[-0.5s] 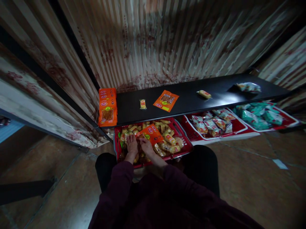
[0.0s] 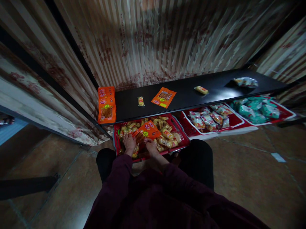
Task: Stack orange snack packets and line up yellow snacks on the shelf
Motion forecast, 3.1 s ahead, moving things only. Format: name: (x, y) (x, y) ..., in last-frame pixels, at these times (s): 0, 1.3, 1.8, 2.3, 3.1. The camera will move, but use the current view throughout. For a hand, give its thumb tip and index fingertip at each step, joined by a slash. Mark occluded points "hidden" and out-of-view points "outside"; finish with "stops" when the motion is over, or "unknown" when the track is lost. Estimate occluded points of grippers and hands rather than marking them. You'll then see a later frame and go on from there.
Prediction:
orange snack packet: (146, 132) (142, 133) (143, 136) (142, 137) (141, 141)
left hand: (134, 139)/(132, 136) (134, 139)/(134, 138) (138, 145)/(136, 142) (135, 139)/(134, 140) (134, 137)/(132, 134)

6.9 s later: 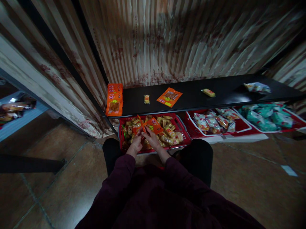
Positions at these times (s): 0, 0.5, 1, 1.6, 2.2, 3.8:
orange snack packet: (142, 127) (150, 127) (151, 128) (146, 126) (143, 123) (121, 105)
left hand: (145, 134)/(142, 128) (149, 134)/(146, 127) (146, 133)/(143, 133) (141, 132)/(139, 131) (136, 129)/(135, 128) (116, 111)/(114, 109)

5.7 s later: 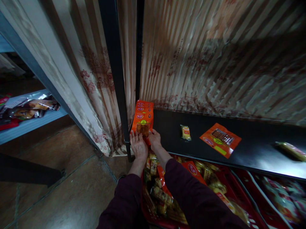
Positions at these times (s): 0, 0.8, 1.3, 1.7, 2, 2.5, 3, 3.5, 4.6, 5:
orange snack packet: (184, 176) (184, 176) (184, 176) (184, 176) (184, 176) (184, 176) (184, 176) (184, 176) (187, 181) (186, 182)
left hand: (142, 139)/(141, 134) (144, 139)/(142, 131) (144, 139)/(142, 131) (145, 138)/(143, 131) (145, 139)/(143, 131) (145, 140)/(143, 131) (145, 138)/(143, 131) (147, 138)/(143, 131) (175, 180)/(175, 173) (172, 180)/(169, 168)

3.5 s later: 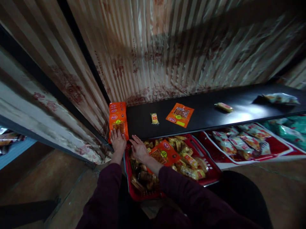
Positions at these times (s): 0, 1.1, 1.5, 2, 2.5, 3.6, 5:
orange snack packet: (161, 156) (165, 156) (165, 157) (165, 157) (157, 148) (163, 158) (162, 156)
left hand: (122, 135)/(119, 129) (154, 159)/(154, 154) (153, 161)/(150, 152) (150, 155)/(151, 153) (148, 154)/(148, 154) (155, 155)/(154, 157) unknown
right hand: (133, 147)/(129, 140) (165, 168)/(160, 164) (165, 170)/(161, 171) (165, 170)/(162, 169) (169, 163)/(166, 159) (174, 163)/(172, 160) (174, 161)/(171, 159)

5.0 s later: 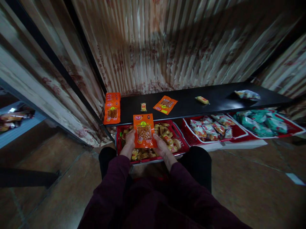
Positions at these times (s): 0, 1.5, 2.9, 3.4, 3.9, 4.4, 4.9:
orange snack packet: (144, 131) (144, 129) (138, 133) (140, 134) (140, 133) (141, 132) (139, 128)
right hand: (152, 134)/(151, 133) (150, 134)/(149, 133) (148, 135)/(146, 130) (150, 133)/(149, 133) (151, 134)/(149, 131) (151, 137)/(146, 131) (140, 138)/(144, 129)

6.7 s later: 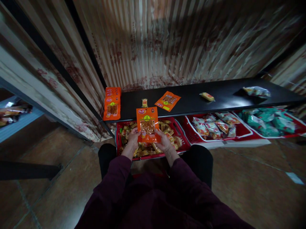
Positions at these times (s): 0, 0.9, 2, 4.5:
orange snack packet: (148, 125) (146, 124) (136, 111) (132, 98)
right hand: (155, 131)/(154, 129) (155, 129)/(154, 128) (142, 115)/(142, 114) (137, 101)/(138, 99)

